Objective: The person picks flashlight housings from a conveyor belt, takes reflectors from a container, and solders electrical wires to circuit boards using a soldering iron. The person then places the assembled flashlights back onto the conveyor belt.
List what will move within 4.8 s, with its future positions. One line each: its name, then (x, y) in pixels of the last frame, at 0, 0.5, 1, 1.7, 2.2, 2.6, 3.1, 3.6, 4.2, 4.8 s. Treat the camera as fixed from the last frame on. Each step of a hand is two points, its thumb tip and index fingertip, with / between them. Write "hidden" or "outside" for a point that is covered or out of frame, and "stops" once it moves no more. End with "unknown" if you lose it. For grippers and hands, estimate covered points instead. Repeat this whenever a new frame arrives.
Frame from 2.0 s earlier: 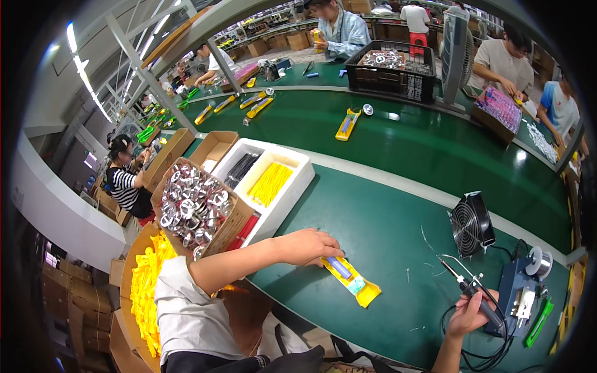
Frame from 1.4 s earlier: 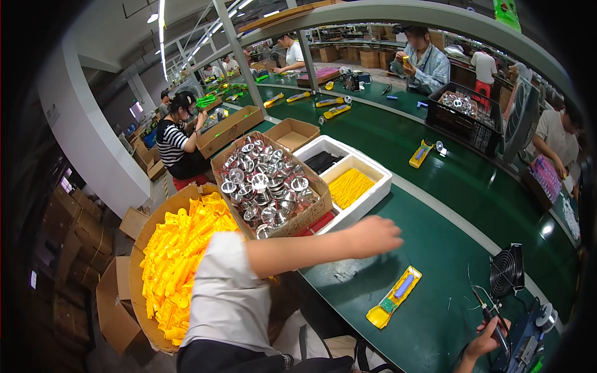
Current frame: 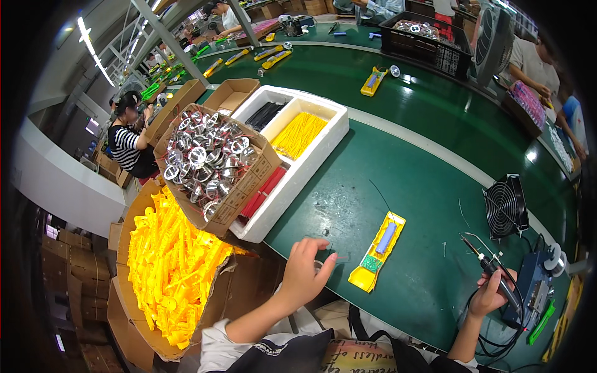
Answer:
yellow flashlight housing with battery and circuit board: (378, 252) (378, 251) (383, 258) (384, 268) stops
soldering iron with black handle: (495, 273) (491, 280) (500, 271) (502, 276) (463, 317) (427, 323) (405, 321) stops
left hand: (332, 257)/(328, 249) (351, 284)/(351, 280) (346, 270)/(348, 267) (348, 280)/(345, 278) (354, 279)/(351, 276) (357, 282)/(353, 278) stops
right hand: (499, 271)/(500, 268) (489, 268)/(492, 269) (500, 261)/(503, 265) (509, 270)/(508, 273) (471, 314)/(471, 315) (430, 323)/(434, 321) (400, 322)/(416, 322) stops

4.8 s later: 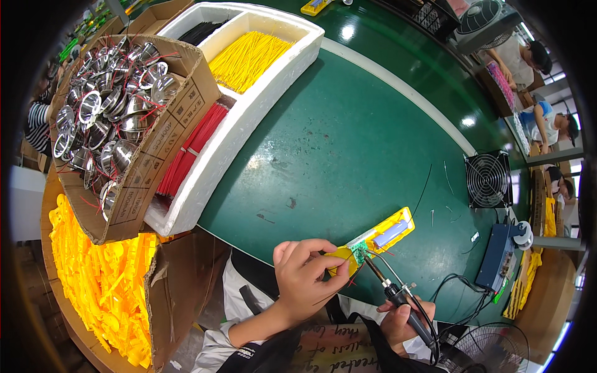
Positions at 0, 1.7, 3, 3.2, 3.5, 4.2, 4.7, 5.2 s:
silver reflector with wires: hidden hidden (319, 270) (313, 275) (310, 274) (314, 258) (304, 257) (305, 260)
soldering iron with black handle: (401, 301) (402, 301) (454, 280) (454, 279) (454, 279) (454, 279) (447, 298) (408, 308)
left hand: (342, 265)/(338, 263) (341, 264)/(339, 261) (343, 273)/(345, 265) (345, 284)/(350, 276) (340, 286)/(341, 281) (301, 259)/(297, 253) (342, 267)/(342, 265) (343, 269)/(343, 267)
right hand: (403, 307)/(410, 301) (402, 309)/(411, 300) (462, 283)/(460, 284) (462, 281)/(460, 282) (461, 281)/(459, 282) (462, 282)/(459, 281) (460, 300)/(454, 298) (416, 321)/(416, 309)

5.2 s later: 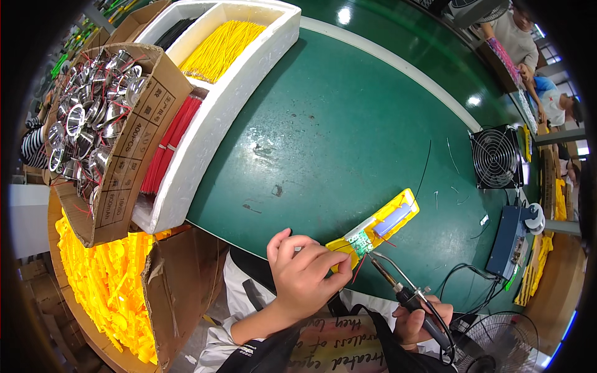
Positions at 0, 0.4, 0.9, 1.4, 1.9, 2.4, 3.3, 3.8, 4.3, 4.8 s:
yellow flashlight housing with battery and circuit board: (374, 230) (374, 230) (374, 230) (374, 230) (374, 230) (378, 235) (382, 224) (381, 225) (372, 218) (370, 230)
soldering iron with black handle: (411, 301) (408, 300) (409, 299) (408, 299) (421, 307) (440, 305) (476, 236) (474, 235) (480, 233) (482, 231)
right hand: (419, 316)/(420, 302) (412, 310)/(423, 300) (409, 306)/(421, 298) (411, 308)/(423, 301) (426, 316)/(433, 303) (445, 312)/(448, 302) (474, 228)/(474, 233) (473, 224)/(471, 228) (482, 225)/(480, 227) (485, 222)/(483, 225)

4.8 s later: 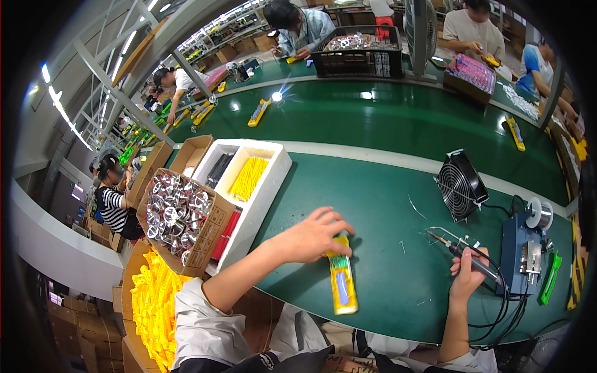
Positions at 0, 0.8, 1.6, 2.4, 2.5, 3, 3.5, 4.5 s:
yellow flashlight housing with battery and circuit board: (341, 277) (343, 272) (333, 100) (327, 111) (331, 121) (355, 233) (339, 285) (352, 279)
silver reflector with wires: hidden (355, 232) (355, 87) (346, 94) (352, 105) (393, 210) (380, 272) (391, 264)
soldering iron with black handle: (469, 258) (470, 261) (469, 266) (470, 268) (470, 270) (476, 266) (473, 269) (451, 320)
left hand: (327, 253)/(346, 251) (348, 296)/(332, 273) (336, 107)/(325, 104) (328, 120)/(319, 119) (330, 129)/(322, 126) (338, 257)/(336, 237) (311, 298)/(317, 279) (346, 294)/(348, 289)
right hand: (468, 249)/(469, 252) (469, 251)/(470, 255) (471, 260)/(471, 263) (466, 259)/(470, 264) (465, 260)/(468, 265) (480, 261)/(480, 266) (474, 262)/(476, 267) (464, 314)/(466, 315)

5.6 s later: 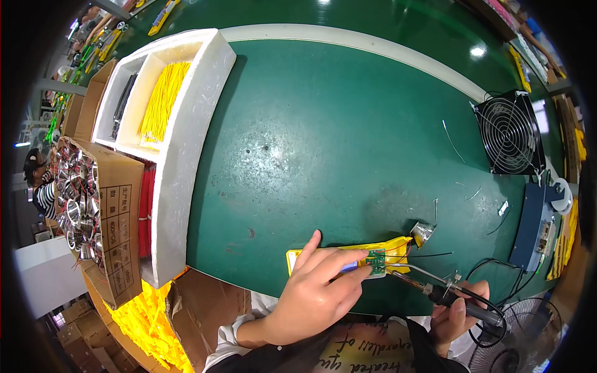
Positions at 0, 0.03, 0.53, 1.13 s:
right hand: (462, 299)/(463, 289) (462, 299)/(463, 289) (451, 298)/(456, 291) (448, 295)/(453, 292)

